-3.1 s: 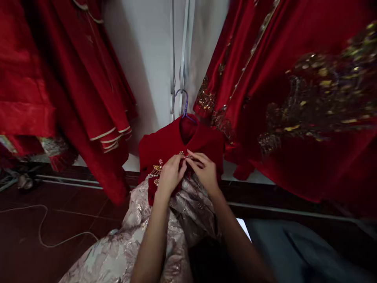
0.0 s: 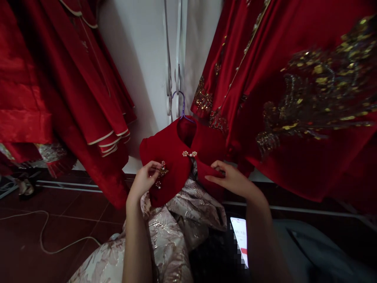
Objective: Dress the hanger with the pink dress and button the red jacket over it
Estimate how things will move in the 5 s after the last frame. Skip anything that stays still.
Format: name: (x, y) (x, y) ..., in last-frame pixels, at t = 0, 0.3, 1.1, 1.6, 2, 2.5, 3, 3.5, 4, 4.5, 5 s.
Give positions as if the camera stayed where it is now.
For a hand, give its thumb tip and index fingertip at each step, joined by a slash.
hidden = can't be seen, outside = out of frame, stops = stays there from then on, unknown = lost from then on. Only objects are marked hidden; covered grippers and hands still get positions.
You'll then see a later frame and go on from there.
right hand: (207, 178)/(211, 173) (211, 174)/(216, 170) (170, 173)/(173, 167) (170, 168)/(172, 165) (168, 167)/(170, 165) (168, 166)/(168, 164) (168, 165)/(169, 161) (168, 166)/(170, 162) stops

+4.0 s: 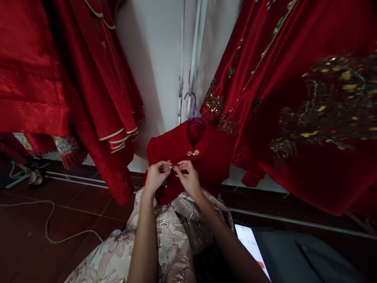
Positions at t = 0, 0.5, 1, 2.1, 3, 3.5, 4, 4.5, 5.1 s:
left hand: (171, 170)/(172, 166) (172, 171)/(173, 165) (172, 170)/(172, 165) (169, 192)/(170, 187) (168, 184)/(169, 182) (168, 184)/(170, 182) (168, 182)/(170, 182) (172, 187)/(169, 181) (172, 186)/(169, 183)
right hand: (177, 169)/(179, 165) (177, 170)/(179, 165) (176, 168)/(178, 165) (195, 183)/(193, 182) (171, 180)/(174, 178) (173, 179)/(173, 178) (174, 179)/(174, 179) (194, 171)/(192, 168) (179, 187)/(177, 182)

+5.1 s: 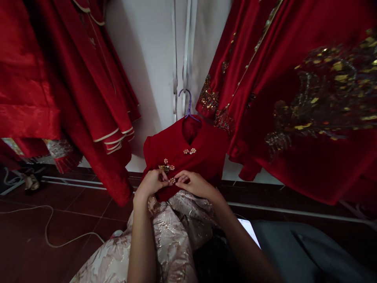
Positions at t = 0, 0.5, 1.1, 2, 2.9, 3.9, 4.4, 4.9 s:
red jacket with gold clasps: (185, 154) (185, 154) (186, 155) (187, 154) (193, 156) (203, 151) (203, 140) (200, 137)
left hand: (170, 184)/(167, 182) (175, 183)/(173, 182) (168, 167)/(171, 165) (175, 170)/(175, 170) (194, 153)/(191, 151) (186, 148)/(185, 143) (162, 145)/(165, 132) (143, 142)/(144, 136)
right hand: (177, 185)/(175, 180) (174, 190)/(177, 177) (188, 197)/(187, 188) (187, 198)/(186, 189) (192, 200)/(191, 190) (196, 148)/(197, 143) (193, 139)/(208, 136) (212, 136)/(219, 139)

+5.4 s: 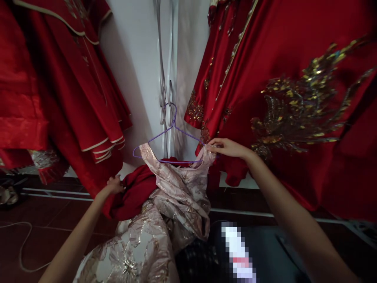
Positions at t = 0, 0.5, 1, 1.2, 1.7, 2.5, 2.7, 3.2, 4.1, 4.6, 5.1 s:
pink brocade dress: (162, 219) (163, 220) (159, 220) (158, 227) (161, 228) (162, 227) (162, 225) (160, 225) (157, 223) (157, 223) (155, 225)
left hand: (126, 185)/(124, 171) (147, 151)/(149, 151) (138, 166)/(139, 169) (152, 167)/(152, 169) (182, 175)/(181, 173) (184, 177)/(184, 176) (180, 177)/(180, 176) (184, 175)/(186, 178) (136, 162)/(138, 161) (146, 149)/(148, 149) (125, 196)/(132, 185)
right hand: (208, 150)/(206, 149) (206, 146)/(204, 144) (221, 150)/(221, 150) (215, 168)/(214, 168) (225, 151)/(225, 150) (225, 142)/(224, 141) (234, 143)/(233, 142) (222, 140)/(221, 139) (209, 141)/(211, 138) (207, 142)/(209, 141) (206, 143)/(208, 142)

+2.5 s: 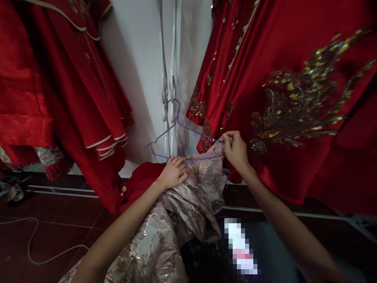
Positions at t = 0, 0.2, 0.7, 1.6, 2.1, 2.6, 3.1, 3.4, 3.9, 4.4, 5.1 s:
red jacket with gold clasps: (141, 182) (141, 182) (141, 182) (141, 182) (141, 182) (139, 187) (136, 176) (148, 167) (145, 160) (148, 153) (170, 146)
pink brocade dress: (166, 218) (165, 216) (164, 216) (161, 215) (161, 214) (159, 216) (159, 216) (163, 215) (159, 213) stops
left hand: (186, 173)/(186, 171) (182, 172)/(183, 171) (186, 171)/(188, 173) (138, 158)/(140, 158) (148, 145)/(151, 145) (128, 191)/(135, 181) (140, 139)/(139, 142) (163, 128)/(161, 130) (154, 129)/(154, 135) (157, 130)/(157, 134) (155, 135)/(155, 140)
right hand: (227, 138)/(226, 136) (236, 139)/(235, 137) (224, 135)/(223, 134) (211, 136)/(213, 134) (209, 137)/(211, 137) (208, 138)/(210, 137) (205, 137)/(207, 140) (204, 133)/(204, 142) (172, 147)/(176, 150) (177, 145)/(176, 138) (233, 134)/(228, 132)

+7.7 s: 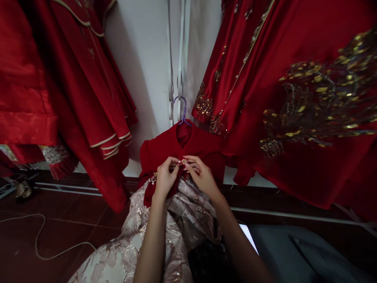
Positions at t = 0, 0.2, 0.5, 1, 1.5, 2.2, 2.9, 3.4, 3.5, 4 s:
left hand: (180, 166)/(180, 164) (180, 169)/(183, 165) (183, 168)/(184, 167) (184, 168)/(185, 168) (184, 168)/(186, 167) (185, 171)/(183, 162) (197, 195)/(197, 192) (194, 192)/(194, 191) (194, 191)/(192, 191) (200, 194)/(201, 180)
right hand: (187, 166)/(185, 158) (187, 165)/(185, 159) (187, 165)/(184, 158) (189, 165)/(186, 156) (190, 165)/(186, 155) (189, 176)/(194, 166) (194, 169)/(200, 163) (228, 160)/(223, 159) (233, 159)/(230, 158) (212, 173)/(212, 167)

